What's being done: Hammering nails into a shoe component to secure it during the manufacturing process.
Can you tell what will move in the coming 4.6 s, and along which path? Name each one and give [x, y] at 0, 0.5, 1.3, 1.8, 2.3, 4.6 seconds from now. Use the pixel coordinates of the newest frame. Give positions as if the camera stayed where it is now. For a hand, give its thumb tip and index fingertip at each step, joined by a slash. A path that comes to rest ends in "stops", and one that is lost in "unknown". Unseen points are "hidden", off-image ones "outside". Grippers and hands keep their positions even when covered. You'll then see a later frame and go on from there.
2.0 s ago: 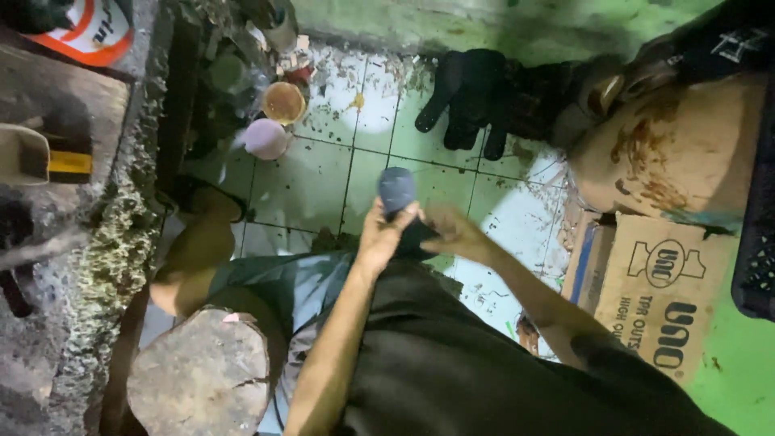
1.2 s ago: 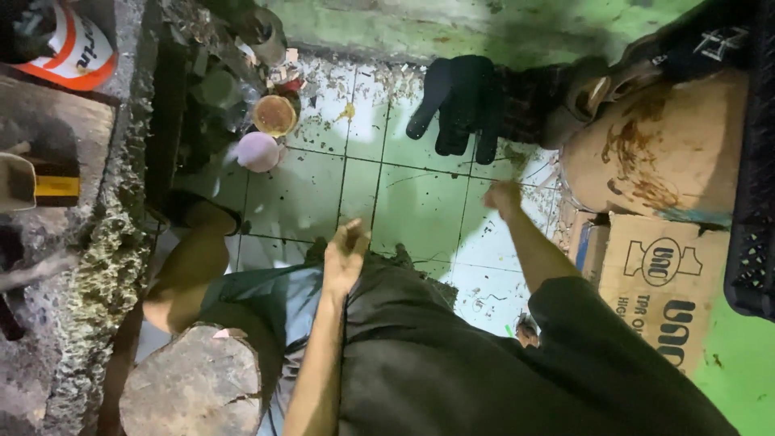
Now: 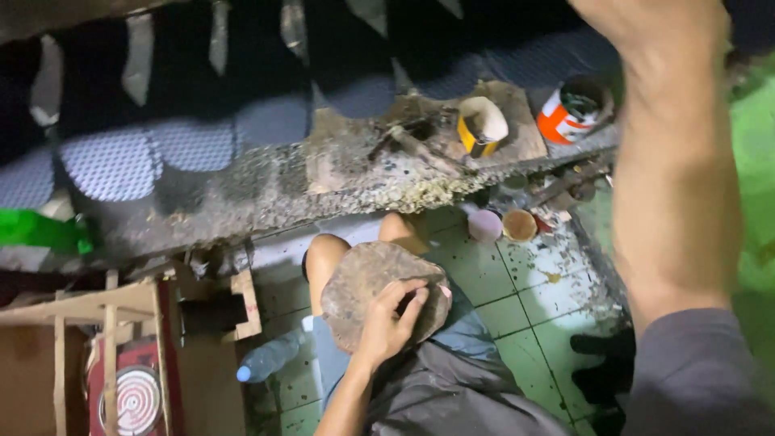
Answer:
dark gray shoe sole: hidden [371, 261] [368, 297] [365, 290] [361, 296] [358, 296]
wooden-handled hammer: [418, 148] [418, 148] [418, 148] [418, 148] [418, 148] [430, 272]
left hand: [422, 296]/[426, 287] [337, 222]/[376, 252] [410, 287]/[406, 253] [403, 288]/[396, 250] [396, 295]/[386, 249] [402, 288]/[387, 240]
right hand: [592, 52]/outside [416, 375]/[406, 343] [483, 127]/[482, 139] unknown

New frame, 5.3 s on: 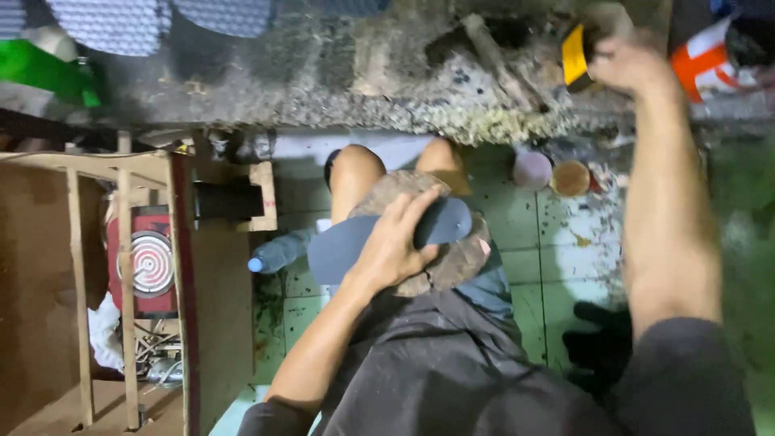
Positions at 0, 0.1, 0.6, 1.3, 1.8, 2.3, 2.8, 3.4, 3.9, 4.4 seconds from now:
wooden-handled hammer: [496, 63] [496, 63] [496, 63] [496, 63] [496, 63] [563, 189] [618, 295] [537, 257] [507, 87] [476, 239]
left hand: [437, 246]/[438, 188] [436, 247]/[439, 187] [429, 253]/[437, 198] [427, 251]/[437, 197] [429, 246]/[440, 195] [430, 250]/[437, 203] [428, 245]/[435, 202] [427, 251]/[435, 207] [430, 250]/[440, 201] [427, 248]/[431, 197]
right hand: [595, 66]/[596, 57] [593, 70]/[594, 68] [622, 28]/[619, 21] [460, 213]/[459, 210] [460, 217]/[454, 214] [495, 65]/[500, 60] [513, 283]/[515, 279] [499, 261]/[513, 269] [497, 102]/[509, 112] [498, 268]/[505, 256]

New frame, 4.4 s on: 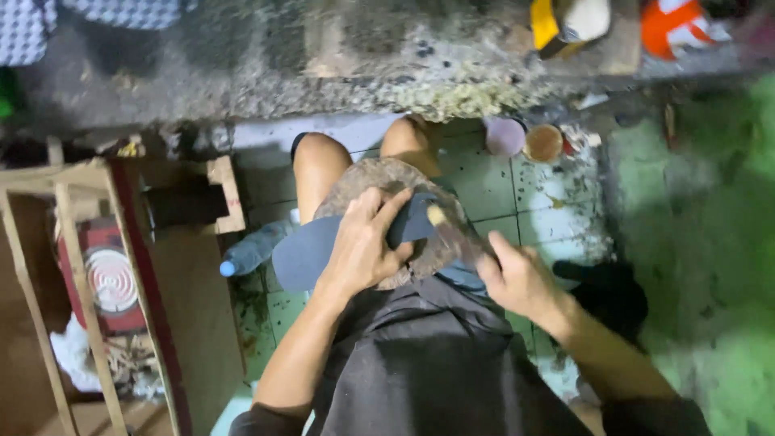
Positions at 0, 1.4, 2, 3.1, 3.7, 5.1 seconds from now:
dark gray shoe sole: [355, 239] [383, 234] [378, 235] [377, 239] [386, 228] [380, 239]
wooden-handled hammer: [458, 236] [461, 56] [461, 56] [448, 97] [429, 305] [487, 266]
left hand: [407, 245]/[406, 191] [424, 234]/[415, 181] [422, 237]/[410, 177] [428, 243]/[418, 191] [425, 231]/[431, 193] [430, 227]/[436, 222]
right hand: [482, 256]/[488, 243] [580, 3]/outside [437, 216]/[432, 212] [454, 114]/[451, 109] [440, 308]/[445, 285] [493, 278]/[495, 267]

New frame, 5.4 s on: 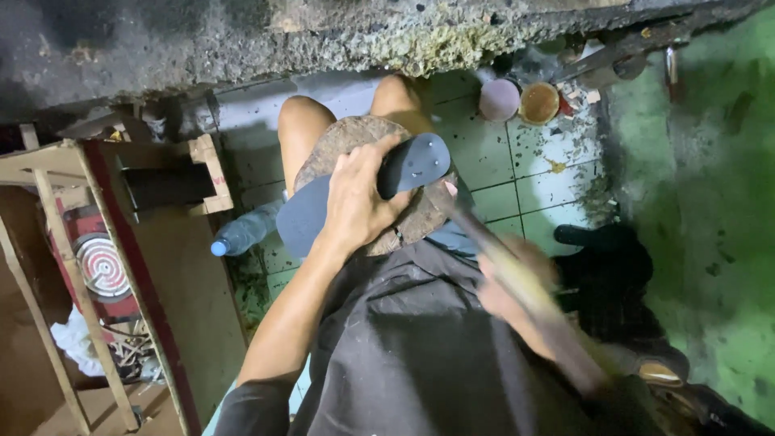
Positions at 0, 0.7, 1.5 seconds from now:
wooden-handled hammer: [527, 291] [466, 217] outside
left hand: [406, 192]/[397, 139] [404, 190]/[380, 120] [404, 193]/[387, 133]
right hand: [501, 264]/[494, 265] [440, 210]/[456, 216] outside

